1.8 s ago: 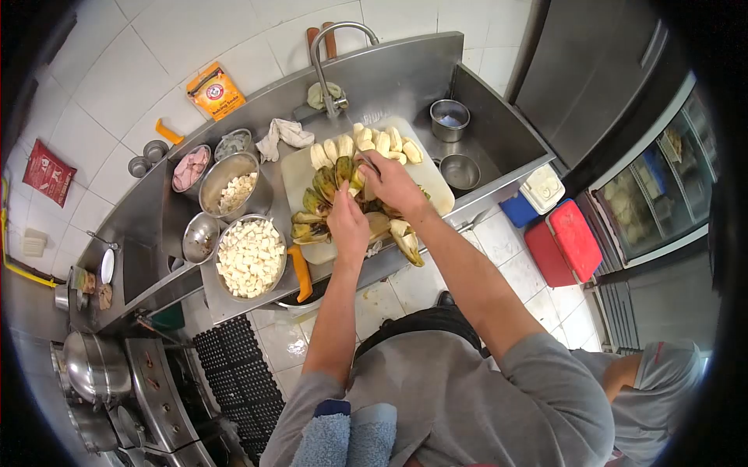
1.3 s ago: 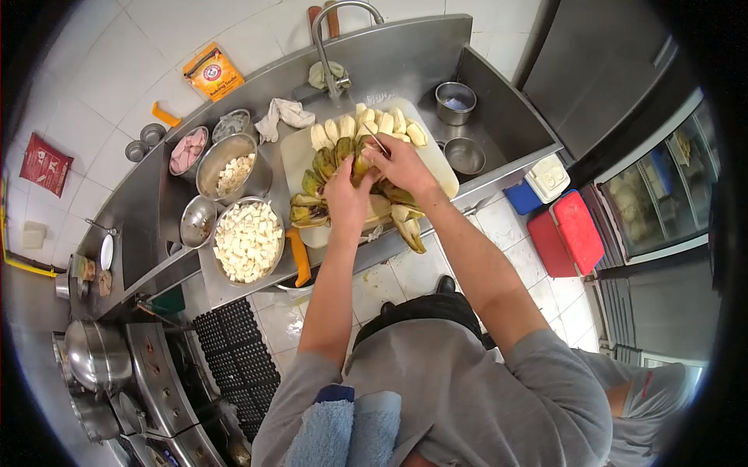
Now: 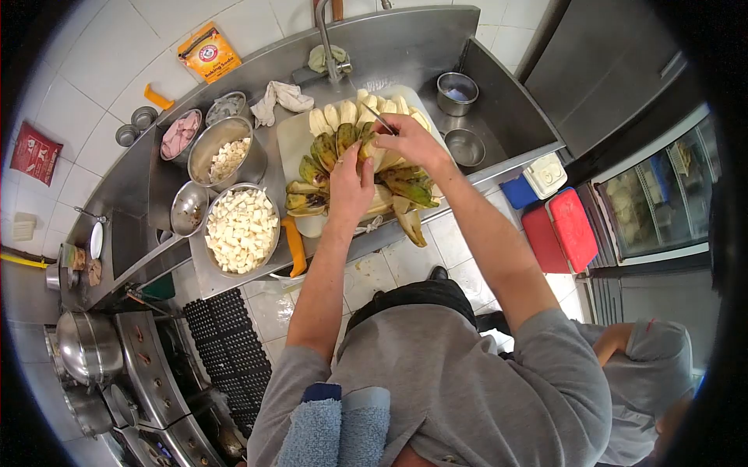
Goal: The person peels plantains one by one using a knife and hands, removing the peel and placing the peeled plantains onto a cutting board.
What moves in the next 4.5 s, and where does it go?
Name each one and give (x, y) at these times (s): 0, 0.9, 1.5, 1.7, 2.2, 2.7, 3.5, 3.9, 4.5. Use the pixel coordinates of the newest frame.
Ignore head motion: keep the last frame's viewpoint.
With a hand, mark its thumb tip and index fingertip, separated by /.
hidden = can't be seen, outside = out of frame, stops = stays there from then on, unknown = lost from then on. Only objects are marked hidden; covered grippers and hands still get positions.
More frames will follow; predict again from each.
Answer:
white-handled knife: (385, 124) (358, 143) (359, 147) (361, 149) (353, 153) (339, 161) (333, 153) (344, 154) (344, 159)
plantain: (365, 149) (359, 166) (360, 170) (358, 167) (353, 167) (345, 173) stops
left hand: (373, 161)/(359, 142) (370, 158)/(343, 160) (377, 167)/(343, 169) (373, 165)/(340, 169) (363, 156)/(348, 175) (358, 165)/(341, 180) (365, 160)/(339, 178) (365, 162)/(338, 174) (353, 167)/(335, 181)
right hand: (374, 142)/(375, 136) (371, 152)/(352, 151) (373, 154)/(346, 159) (370, 153)/(345, 156) (359, 157)/(338, 160) (346, 159)/(337, 164) (348, 164)/(338, 161) (355, 162)/(341, 159) (352, 172)/(333, 168)

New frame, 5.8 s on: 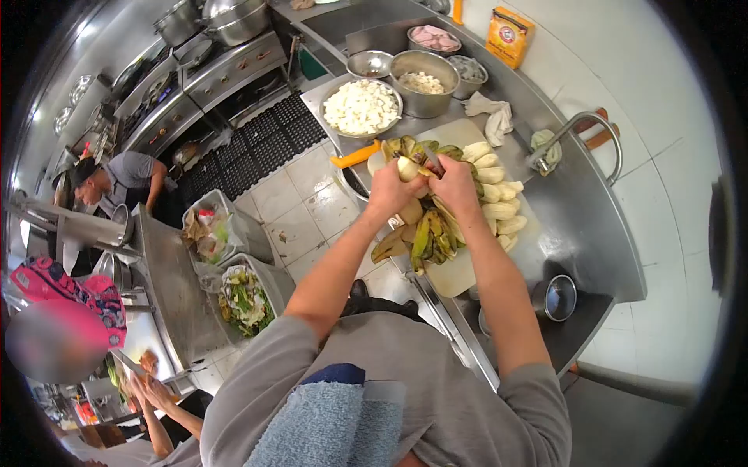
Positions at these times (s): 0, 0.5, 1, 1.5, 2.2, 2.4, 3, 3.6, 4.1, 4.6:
white-handled knife: (435, 163) (435, 162) (426, 155) (421, 155) (428, 145) (422, 147) (435, 158) (439, 153) (528, 235) (535, 237)
plantain: (408, 169) (407, 164) (407, 169) (415, 165) (416, 151) (408, 153) (407, 169) (373, 147) (494, 154) (496, 159)
left hand: (424, 177)/(406, 168) (422, 178)/(414, 170) (425, 187)/(417, 166) (431, 183)/(428, 166) (422, 171)/(415, 147) (411, 173)/(417, 156) (418, 185)/(418, 163) (390, 154)/(377, 144) (488, 164)/(486, 148) (492, 167)/(493, 157)
right hand: (428, 172)/(433, 167) (426, 167)/(435, 167) (421, 163)/(420, 146) (424, 160)/(412, 152) (428, 150)/(424, 141) (423, 152)/(416, 140) (420, 176)/(415, 158) (421, 166)/(429, 151) (525, 226)/(508, 219) (523, 223)/(527, 212)

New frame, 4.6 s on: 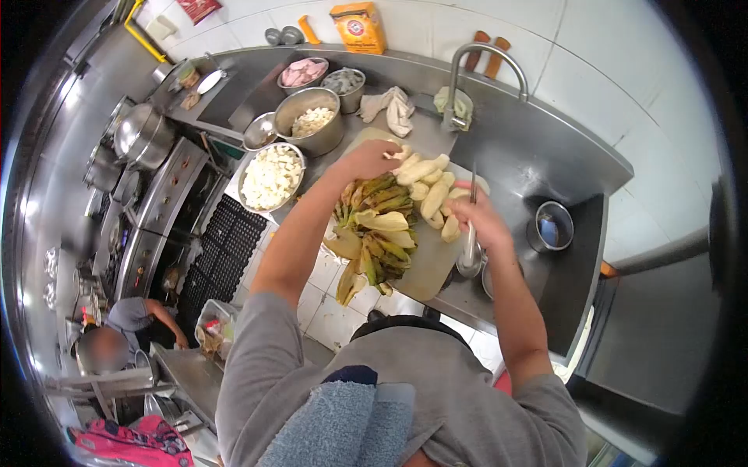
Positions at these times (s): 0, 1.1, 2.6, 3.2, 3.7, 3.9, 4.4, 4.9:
white-handled knife: (473, 203) (421, 203) (377, 203) (362, 192) (398, 195) (379, 197) (368, 180) (398, 174)
plantain: (400, 153) (383, 154) stops
plantain: hidden (364, 193) (353, 198) (355, 198) (365, 203) (359, 205) (351, 209) (332, 223)
left hand: (399, 164)/(398, 152) (377, 204)/(361, 184) (366, 206)/(361, 188) (366, 206)/(360, 187) (375, 212)/(361, 190) (368, 210)/(348, 182) (364, 213)/(347, 189) (352, 222)/(339, 211)
right hand: (452, 199)/(454, 183) (425, 182)/(402, 176) (380, 210)/(370, 181) (368, 195)/(369, 180) (377, 205)/(382, 189) (361, 208)/(363, 195) (353, 192)/(358, 191) (377, 180)/(387, 181)

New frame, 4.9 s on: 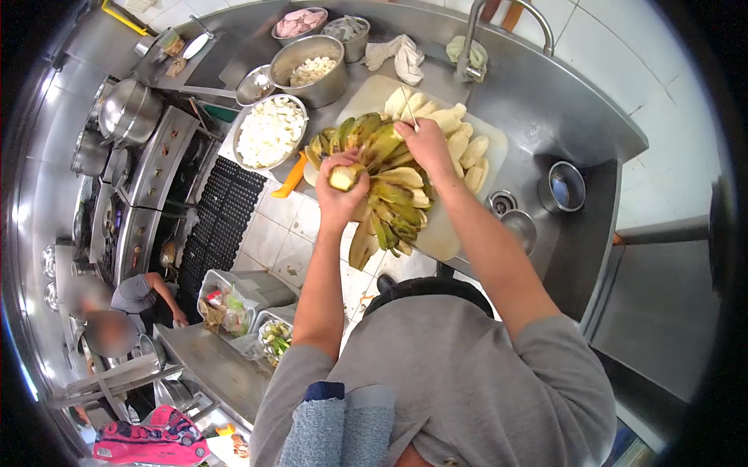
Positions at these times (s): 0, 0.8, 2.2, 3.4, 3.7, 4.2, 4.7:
white-handled knife: (415, 123) (380, 161) (381, 168) (350, 179) (343, 179) (343, 170) (347, 170)
plantain: (345, 176) (355, 169) (358, 186) (346, 185) (347, 189) (341, 182) (340, 180)
left hand: (367, 174)/(352, 162) (347, 159)/(357, 151) (375, 197)/(347, 157) (356, 192)/(349, 164) (359, 194)/(352, 163) (360, 185)/(356, 168) (354, 183)/(353, 162)
right hand: (392, 128)/(401, 130) (370, 176)/(368, 160) (379, 187)/(368, 169) (353, 179)/(337, 168) (351, 183)/(335, 176) (353, 175)/(337, 170) (353, 174)/(340, 167)

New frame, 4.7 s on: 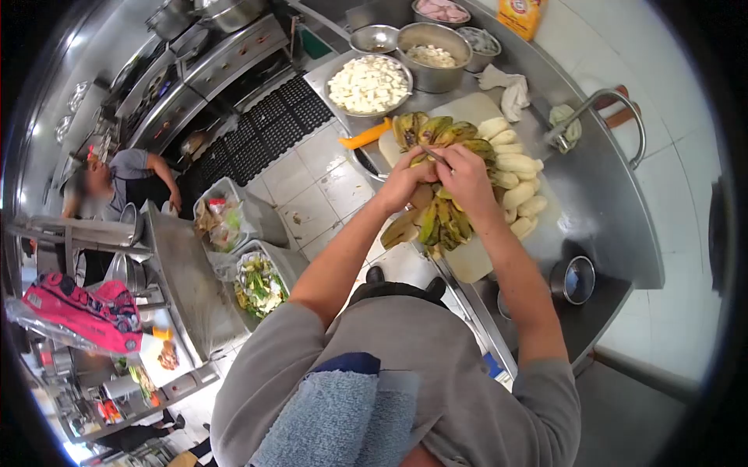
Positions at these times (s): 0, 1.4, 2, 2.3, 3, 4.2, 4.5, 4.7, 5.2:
white-handled knife: (437, 158) (466, 166) (520, 148) (252, 222) (210, 261) (463, 171) (464, 167) (465, 168) (466, 184)
plantain: (423, 162) (436, 173) (431, 176) (432, 173) (435, 172) (428, 171) (426, 171) (426, 171) (431, 180)
small plantain scrap: hidden hidden (510, 152) (265, 234) hidden hidden hidden hidden hidden
left hand: (434, 171)/(439, 154) (446, 189)/(446, 155) (443, 191)/(438, 156) (444, 185)/(432, 157) (444, 186)/(429, 155) (428, 177)/(427, 158) (426, 175)/(426, 157) (425, 175)/(426, 156) (424, 174)/(425, 164)
right hand: (440, 164)/(434, 151) (452, 168)/(456, 164) (504, 157)/(504, 154) (262, 242)/(258, 228) (205, 268)/(213, 263) (478, 181)/(470, 172) (482, 179)/(478, 172) (486, 177)/(483, 173) (449, 178)/(447, 186)

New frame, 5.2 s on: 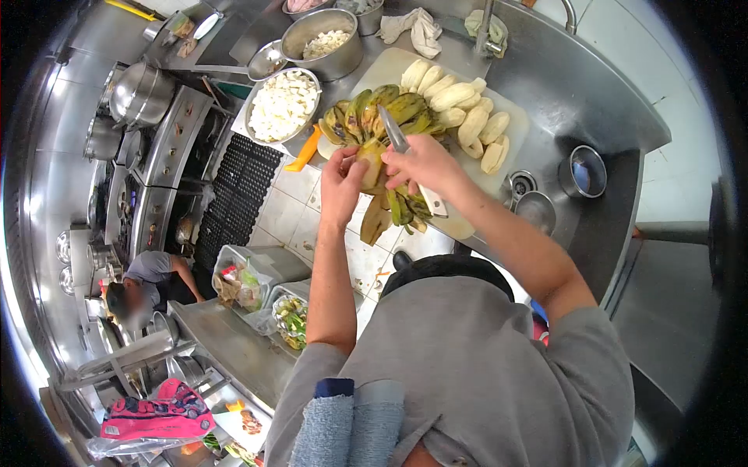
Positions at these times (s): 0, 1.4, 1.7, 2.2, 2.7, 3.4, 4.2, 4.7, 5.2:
white-handled knife: (404, 149) (356, 149) (350, 145) (350, 137) (347, 138) (339, 130) (368, 93) (385, 151) (393, 141)
plantain: (370, 165) (356, 159) (353, 158) (356, 156) (354, 154) (351, 146) (363, 151) (361, 153) (366, 135)
left hand: (362, 162)/(360, 151) (368, 166)/(357, 148) (364, 163)/(355, 144) (360, 163)/(350, 143) (373, 144)/(362, 139) (373, 149)/(359, 134) (383, 159)/(364, 135) (361, 151)/(363, 136) (375, 148)/(362, 128)
right hand: (382, 154)/(388, 161) (367, 148)/(347, 148) (364, 142)/(344, 143) (356, 134)/(345, 138) (362, 137)/(347, 136) (348, 129)/(339, 125) (366, 120)/(363, 91) (384, 162)/(376, 143) (381, 149)/(383, 130)

